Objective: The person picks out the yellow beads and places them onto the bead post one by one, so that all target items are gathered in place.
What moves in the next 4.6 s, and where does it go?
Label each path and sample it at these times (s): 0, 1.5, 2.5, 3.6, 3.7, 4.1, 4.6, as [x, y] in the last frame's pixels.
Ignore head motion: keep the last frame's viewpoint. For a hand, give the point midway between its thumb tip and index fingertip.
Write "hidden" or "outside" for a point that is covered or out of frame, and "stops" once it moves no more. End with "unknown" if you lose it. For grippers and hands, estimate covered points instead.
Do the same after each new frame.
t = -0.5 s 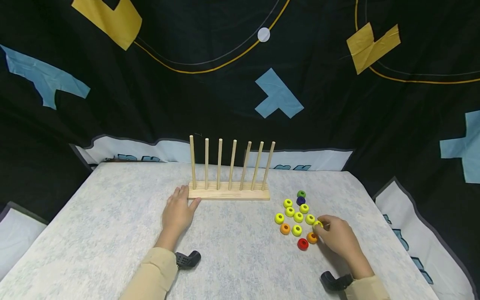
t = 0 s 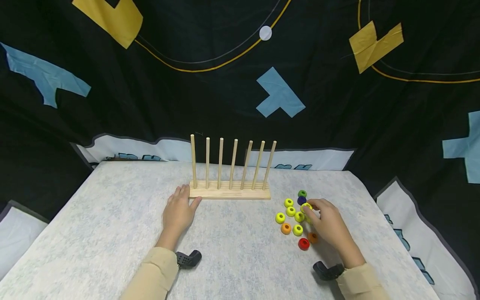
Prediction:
yellow bead: [305, 208] [227, 149] [196, 130] [195, 187] stops
right hand: [298, 204] [218, 150] [188, 131] [189, 132] [191, 131] [198, 145] [211, 178]

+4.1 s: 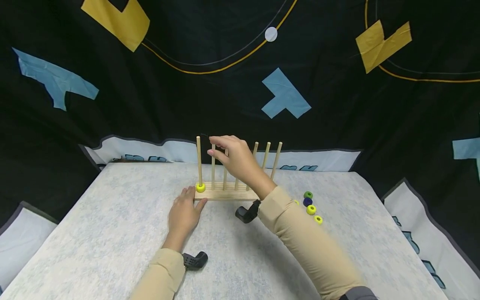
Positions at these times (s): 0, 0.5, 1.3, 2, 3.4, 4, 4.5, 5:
yellow bead: [318, 220] [318, 220] [318, 220] [318, 220] [317, 216] [288, 208] [262, 205] [246, 196]
right hand: [204, 146] [217, 179] [252, 203] [301, 207] [308, 215] [280, 208] [254, 205] [238, 196]

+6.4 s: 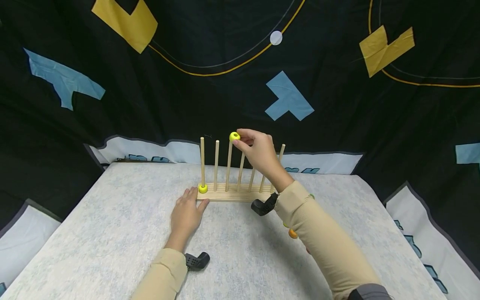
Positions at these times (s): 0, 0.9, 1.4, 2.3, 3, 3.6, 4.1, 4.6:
yellow bead: [235, 137] [204, 134] [202, 145] [203, 184] stops
right hand: [229, 137] [199, 134] [197, 135] [208, 161] [222, 199] [254, 198] [296, 196] [307, 207]

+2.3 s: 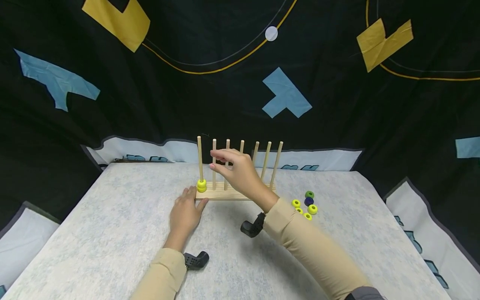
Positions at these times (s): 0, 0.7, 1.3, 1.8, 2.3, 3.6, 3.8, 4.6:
yellow bead: [313, 209] [313, 209] [313, 209] [313, 209] [313, 209] [292, 199] [279, 198] [243, 183]
right hand: [205, 160] [220, 198] [253, 197] [295, 194] [306, 205] [284, 198] [271, 197] [236, 184]

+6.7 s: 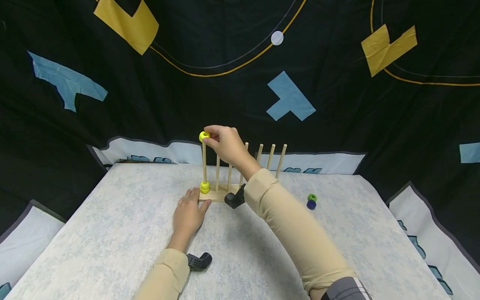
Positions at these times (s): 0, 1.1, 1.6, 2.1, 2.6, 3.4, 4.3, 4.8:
yellow bead: [204, 137] [205, 180] stops
yellow bead: hidden hidden [311, 219] [311, 219] [311, 219] [309, 219] [311, 217] [301, 202]
right hand: [199, 135] [223, 156] [239, 193] [269, 197] [302, 200] [301, 214] [301, 215] [292, 201]

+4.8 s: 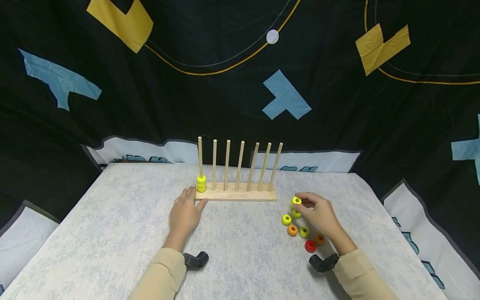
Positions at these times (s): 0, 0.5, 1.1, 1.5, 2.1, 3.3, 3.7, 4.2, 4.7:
yellow bead: [296, 201] [271, 191] [244, 185] [244, 163] [235, 136] [200, 135] [202, 174] stops
right hand: [288, 199] [262, 189] [236, 185] [237, 164] [228, 135] [193, 135] [194, 134] [197, 159] [211, 190]

